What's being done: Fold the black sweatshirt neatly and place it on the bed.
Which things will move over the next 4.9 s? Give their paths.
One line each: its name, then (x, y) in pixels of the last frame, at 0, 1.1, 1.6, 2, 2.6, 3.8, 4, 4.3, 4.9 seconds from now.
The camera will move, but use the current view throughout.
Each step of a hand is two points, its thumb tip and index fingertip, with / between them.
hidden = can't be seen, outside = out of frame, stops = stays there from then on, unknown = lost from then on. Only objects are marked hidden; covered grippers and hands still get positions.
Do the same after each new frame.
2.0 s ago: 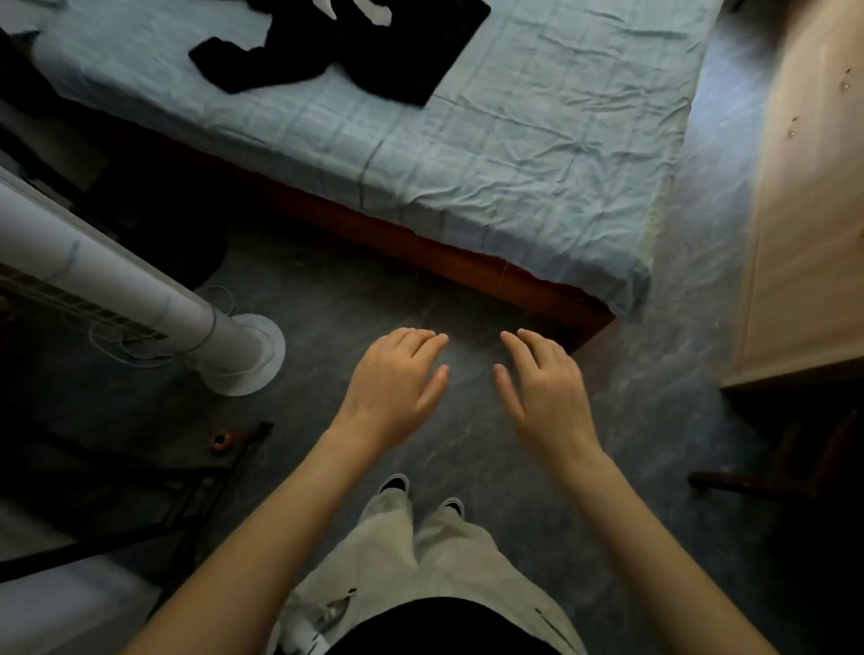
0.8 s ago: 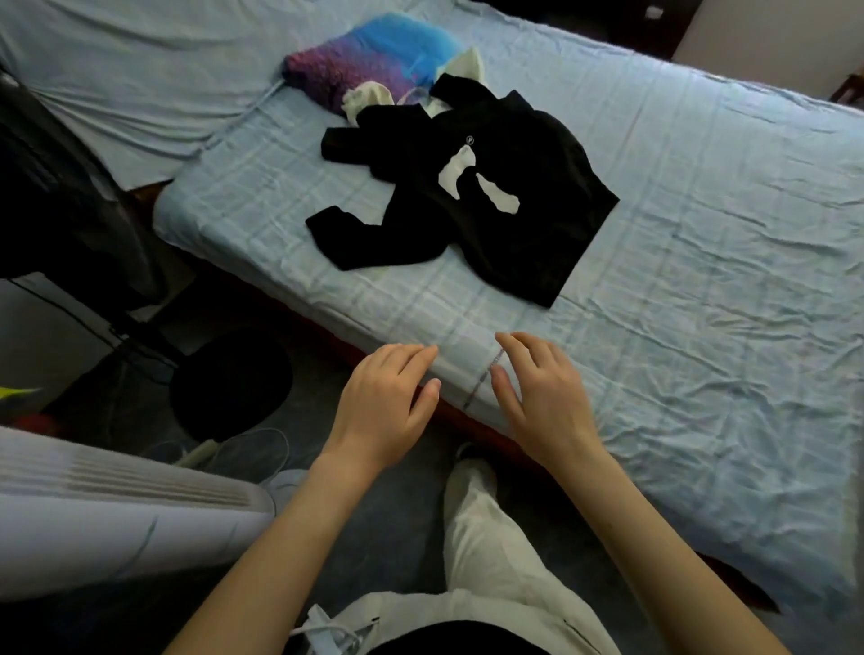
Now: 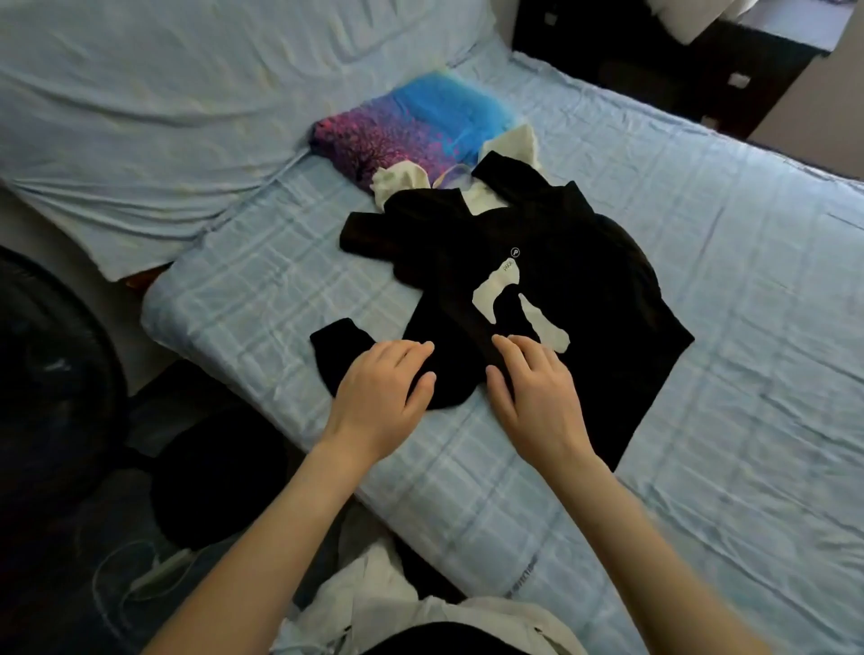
black sweatshirt with white print: (524, 311) (524, 311) (524, 311) (524, 311) (524, 311) (537, 348) (546, 383) (565, 446) (623, 526)
left hand: (429, 372)/(427, 349) (479, 290)/(489, 272) (468, 342)/(477, 327) (467, 341)/(475, 327) (531, 420)/(537, 403) (534, 470)/(511, 430) (546, 512)/(522, 467) (576, 602)/(548, 549) outside
right hand: (494, 369)/(502, 341) (507, 304)/(520, 292) (486, 347)/(496, 334) (499, 351)/(508, 337) (587, 413)/(597, 396) (618, 467)/(639, 437) (634, 507)/(655, 474) (673, 597)/(694, 557) outside

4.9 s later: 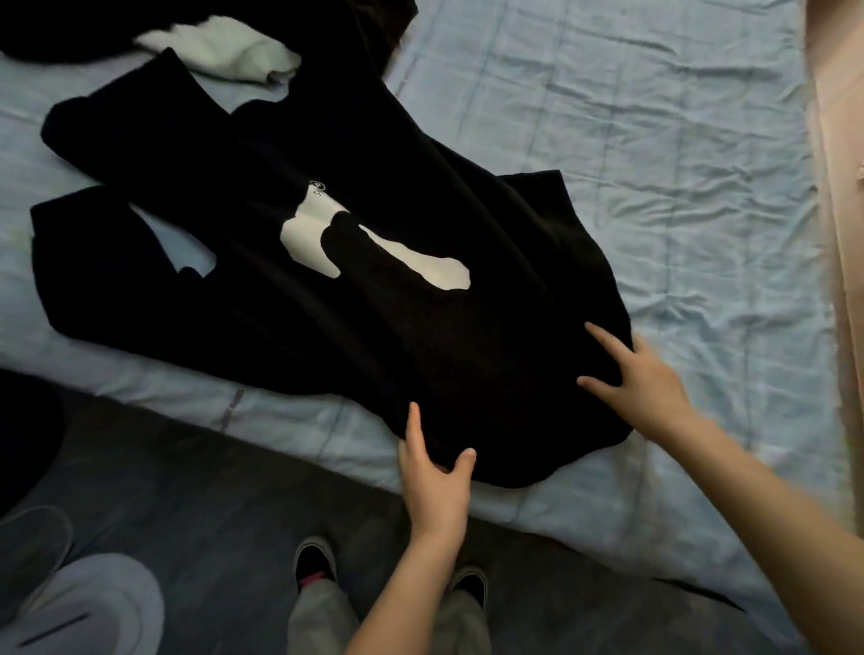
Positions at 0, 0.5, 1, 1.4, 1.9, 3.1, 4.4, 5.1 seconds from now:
black sweatshirt with white print: (391, 263) (397, 260) (397, 260) (366, 249) (394, 254) (368, 259) (345, 253) (371, 282)
left hand: (474, 445)/(416, 400) (368, 368)/(356, 328) (174, 300)/(178, 253) (33, 305)/(25, 306) (185, 287)/(180, 293) (112, 193)/(119, 191) (22, 106)/(1, 92) (177, 123)/(189, 128)
right hand: (580, 380)/(591, 322) (417, 366)/(421, 326) (223, 344)/(235, 278) (180, 316)/(183, 295) (220, 295)/(233, 259) (189, 217)/(197, 184) (141, 171)/(161, 139) (271, 155)/(282, 128)

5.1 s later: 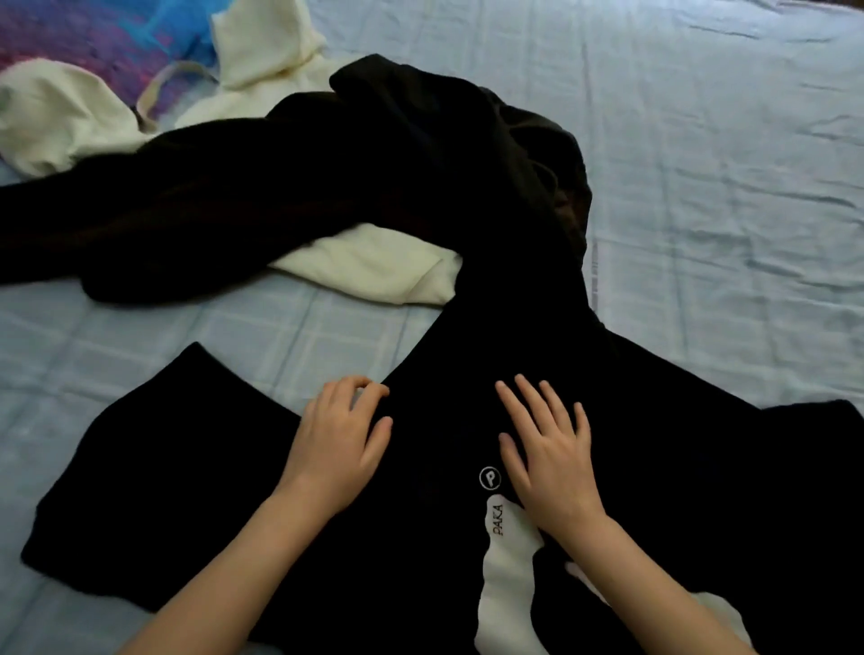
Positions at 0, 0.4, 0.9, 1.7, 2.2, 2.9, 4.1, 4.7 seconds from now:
black sweatshirt with white print: (567, 540) (567, 540) (543, 490) (581, 540) (600, 548) (613, 382) (598, 492) (659, 505)
left hand: (387, 418)/(382, 400) (487, 242)/(464, 206) (494, 188)/(429, 164) (538, 329)/(550, 284) (534, 299)/(530, 237) (580, 116)/(618, 62) (649, 416)/(639, 380) (808, 456)/(805, 423)
right hand: (503, 432)/(502, 384) (519, 222)/(544, 170) (530, 412)/(500, 378) (537, 273)/(544, 256) (589, 321)/(581, 281) (650, 142)/(656, 87) (669, 412)/(670, 374) outside

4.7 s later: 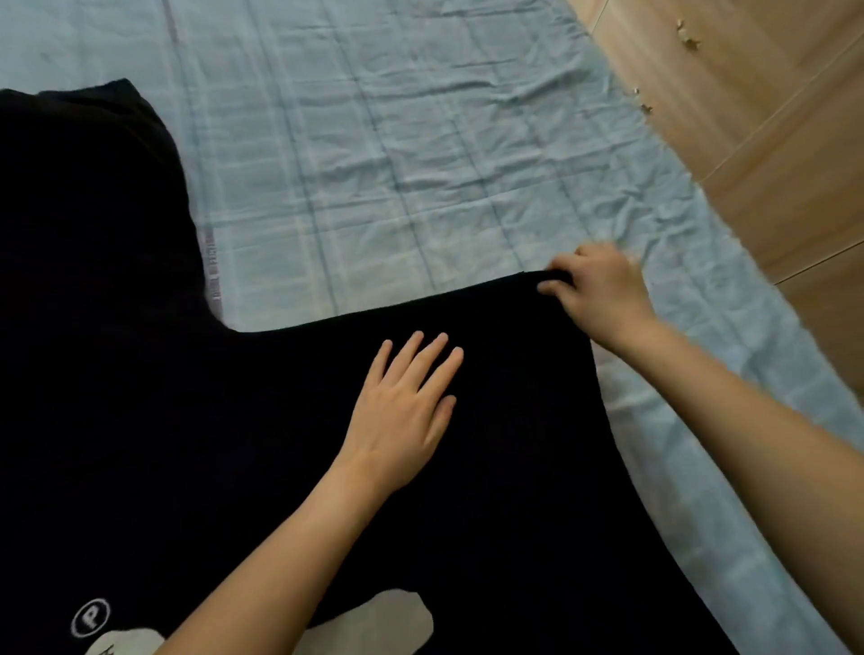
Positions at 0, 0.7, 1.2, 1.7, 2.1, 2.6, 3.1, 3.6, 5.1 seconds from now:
black sweatshirt with white print: (311, 540) (302, 564) (302, 564) (302, 564) outside outside outside outside outside
left hand: (449, 397)/(452, 355) (434, 402)/(428, 352) (277, 514)/(268, 455) outside outside outside outside outside outside/(144, 645)
right hand: (541, 287)/(552, 278) (489, 380)/(494, 337) (372, 467)/(381, 412) outside/(107, 640) outside outside outside (292, 628)/(299, 547) (213, 646)/(212, 567)

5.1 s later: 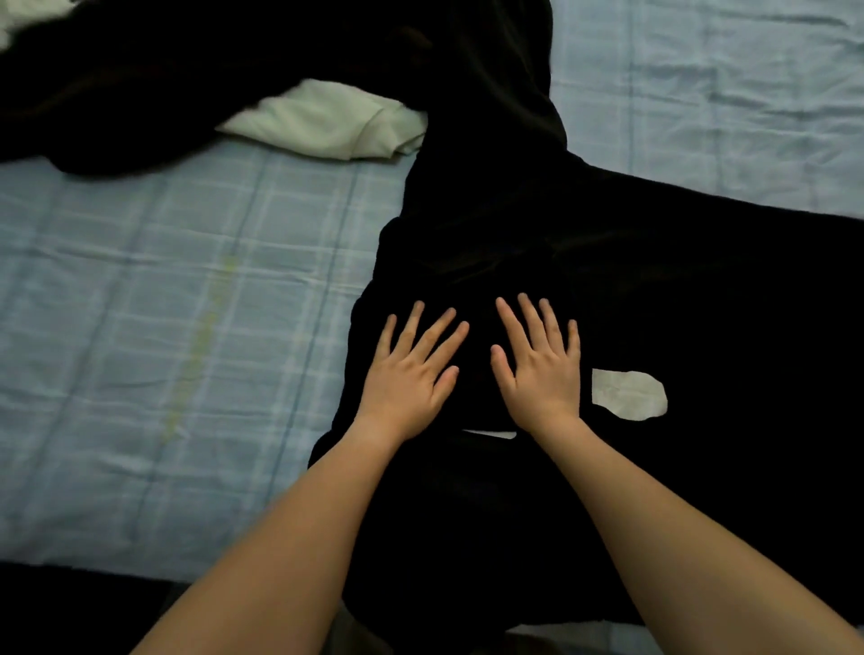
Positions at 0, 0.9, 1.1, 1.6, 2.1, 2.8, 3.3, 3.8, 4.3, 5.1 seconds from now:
black sweatshirt with white print: (587, 398) (569, 437) (564, 457) (569, 505) (582, 547) (596, 596) (600, 615) outside (606, 469) (598, 409)
left hand: (453, 370)/(459, 325) (401, 630)/(399, 622) outside outside outside outside outside outside (453, 416)/(432, 359) (480, 437)/(481, 390)
right hand: (497, 346)/(506, 302) (427, 525)/(409, 474) (424, 530)/(409, 477) outside outside outside outside outside (516, 463)/(553, 384) (570, 484)/(586, 409)

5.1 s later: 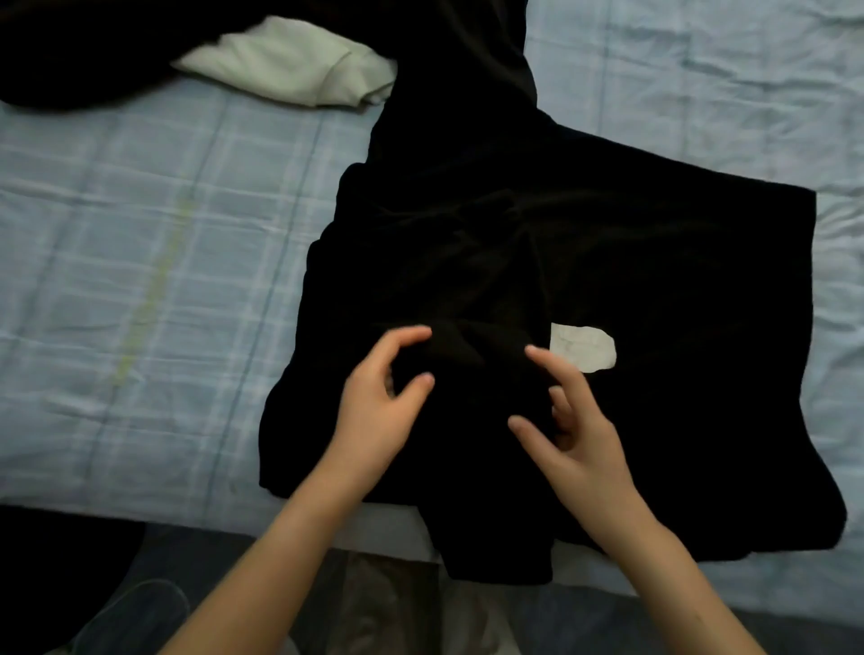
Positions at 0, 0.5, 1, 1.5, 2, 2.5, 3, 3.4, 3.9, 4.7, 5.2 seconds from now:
black sweatshirt with white print: (547, 358) (562, 344) (555, 350) (552, 320) (554, 282) (542, 284) (542, 284) (481, 174) (496, 172) (529, 348) (545, 343)
left hand: (430, 378)/(432, 332) (434, 272)/(415, 217) (480, 299)/(471, 255) (531, 167)/(529, 134) (532, 148)/(537, 82) (497, 180)/(488, 150) (361, 7)/outside outside outside (499, 305)/(525, 242) (548, 180)/(531, 135)
right hand: (511, 420)/(528, 350) (532, 292)/(569, 244) (529, 374)/(540, 325) (594, 215)/(617, 178) (624, 121)/(661, 91) (514, 169)/(533, 131) (456, 59)/(474, 2) outside outside (614, 286)/(604, 219) (582, 160)/(599, 114)

